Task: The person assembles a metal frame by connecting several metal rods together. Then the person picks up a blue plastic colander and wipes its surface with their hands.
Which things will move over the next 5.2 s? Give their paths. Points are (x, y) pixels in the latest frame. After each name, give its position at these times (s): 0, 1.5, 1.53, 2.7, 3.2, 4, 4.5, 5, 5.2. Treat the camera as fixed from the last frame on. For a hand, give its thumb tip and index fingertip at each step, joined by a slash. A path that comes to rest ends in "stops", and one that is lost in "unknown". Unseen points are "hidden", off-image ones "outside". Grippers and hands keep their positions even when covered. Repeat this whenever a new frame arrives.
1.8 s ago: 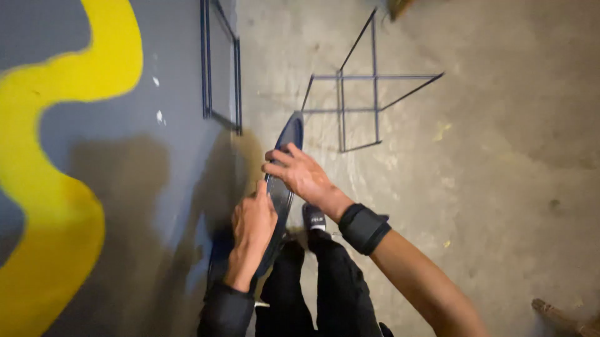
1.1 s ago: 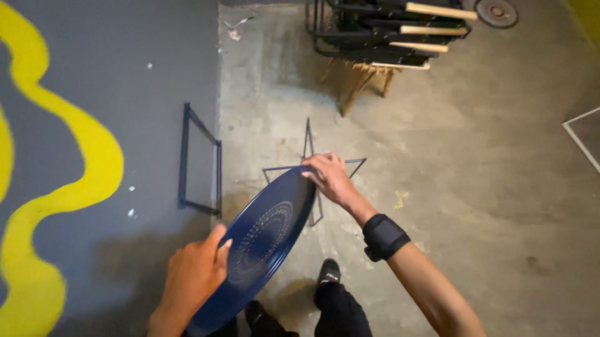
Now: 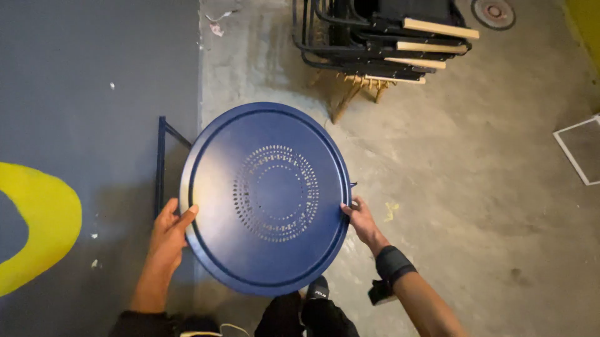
round blue perforated tray: (270, 196) (296, 178) (296, 178) (290, 173) (295, 184) (295, 189) (297, 192) (287, 187) (282, 188)
left hand: (195, 208)/(193, 207) (313, 187)/(302, 168) (317, 187)/(306, 168) (289, 141)/(277, 124) (283, 132)/(271, 129) (279, 144)/(272, 137) (279, 146)/(271, 139) (274, 146)/(265, 139) (272, 147)/(264, 141)
right hand: (343, 205)/(345, 197) (356, 198)/(361, 180) (355, 197)/(360, 180) (347, 195)/(354, 177) (351, 209)/(359, 192) (349, 215)/(357, 198) (356, 213)/(364, 204) (306, 164)/(303, 144) (283, 152)/(275, 135)

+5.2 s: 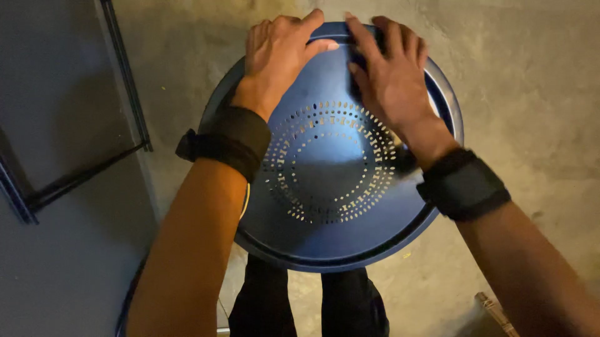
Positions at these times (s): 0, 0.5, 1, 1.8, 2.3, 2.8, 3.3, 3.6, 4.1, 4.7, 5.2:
round blue perforated tray: (329, 154) (327, 153) (322, 154) (317, 154) (314, 151) (317, 144) (318, 145) (318, 141) (306, 145) (305, 142) (311, 140)
left hand: (334, 44)/(317, 19) (318, 41)/(301, 33) (335, 39)/(301, 28) (306, 29)/(294, 40) (311, 27)/(298, 33) (309, 23)/(304, 10) (312, 19)/(312, 9) (319, 12)/(320, 3) (322, 9)/(323, 6) (323, 9)/(321, 8) (316, 7)/(318, 4)
right hand: (355, 69)/(357, 18) (347, 48)/(348, 30) (358, 47)/(365, 31) (340, 38)/(340, 30) (342, 37)/(346, 30) (348, 27)/(350, 25) (338, 25)/(344, 16) (347, 21)/(349, 13) (348, 25)/(347, 18) (350, 25)/(353, 21) (345, 20)/(349, 17)

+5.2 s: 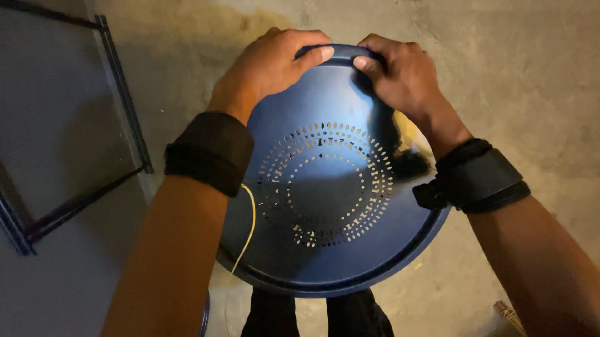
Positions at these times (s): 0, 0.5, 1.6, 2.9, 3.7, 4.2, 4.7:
round blue perforated tray: (326, 178) (326, 177) (329, 172) (355, 162) (351, 160) (352, 167) (341, 173)
left hand: (328, 53)/(328, 47) (327, 55)/(333, 41) (423, 143)/(437, 85) (485, 174)/(477, 165) (488, 175)/(475, 166) (484, 183)/(483, 174) (477, 186)/(471, 176)
right hand: (355, 61)/(359, 56) (354, 64)/(353, 53) (451, 175)/(458, 167) (471, 195)/(470, 194) (463, 196)/(455, 194) (472, 196)/(461, 190) (471, 197)/(452, 184)

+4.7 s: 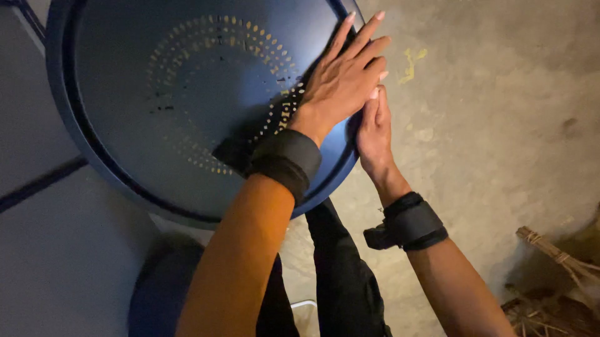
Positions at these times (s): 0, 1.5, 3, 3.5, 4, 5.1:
round blue perforated tray: (216, 82) (260, 120) (267, 130) (261, 122) (239, 89) (211, 65)
left hand: (381, 75)/(375, 65) (241, 183)/(247, 159) (256, 183)/(255, 161) (256, 186)/(254, 162) (203, 129)/(174, 98) (103, 68)/(75, 52)
right hand: (373, 90)/(357, 80) (267, 191)/(255, 163) (269, 190)/(256, 167) (271, 192)/(257, 167) (247, 176)/(231, 144) unknown

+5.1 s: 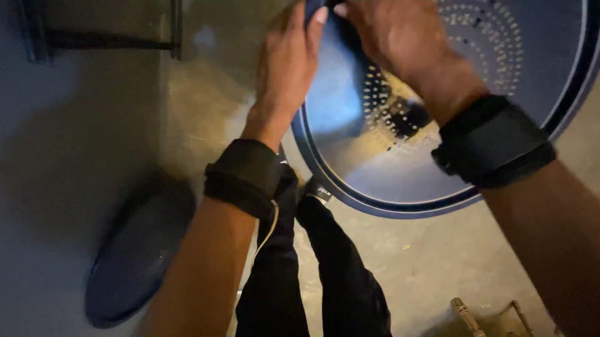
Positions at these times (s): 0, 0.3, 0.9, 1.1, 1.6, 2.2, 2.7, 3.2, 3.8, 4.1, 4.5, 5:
round blue perforated tray: (442, 70) (438, 75) (434, 57) (431, 61) (451, 76) (445, 82) (438, 78) (440, 84) (432, 84) (441, 84) (436, 81) (433, 89)
left hand: (323, 13)/outside (320, 20)/(307, 11) (313, 27)/(306, 9) (306, 38)/(301, 20) (316, 51)/(305, 48) (431, 89)/(432, 39) (438, 99)/(437, 51) (406, 85)/(390, 38) (315, 48)/(299, 72) (316, 62)/(302, 80) (309, 88)/(295, 84) (310, 121)/(285, 106)

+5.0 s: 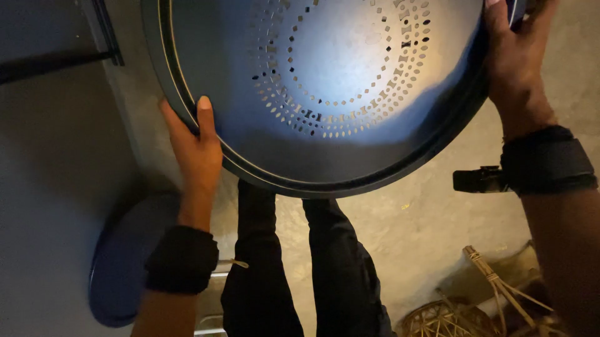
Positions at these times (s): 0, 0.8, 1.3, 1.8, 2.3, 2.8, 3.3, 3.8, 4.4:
round blue perforated tray: (337, 47) (325, 64) (343, 43) (353, 37) (332, 42) (325, 24) (340, 18) (352, 13) (362, 11)
left hand: (205, 101)/(180, 88) (214, 149)/(197, 143) (188, 61)/(145, 34) (268, 24)/outside (423, 123)/(411, 57) (399, 160)/(434, 102) (388, 162)/(435, 111) (389, 159)/(441, 112) (403, 155)/(441, 113)
right hand: (495, 9)/outside (506, 5)/outside (492, 38)/(501, 30) (486, 58)/(526, 25) (478, 58)/(505, 36) (465, 78)/(496, 56) (459, 93)/(501, 77) (457, 97)/(486, 85) (459, 98)/(470, 91)

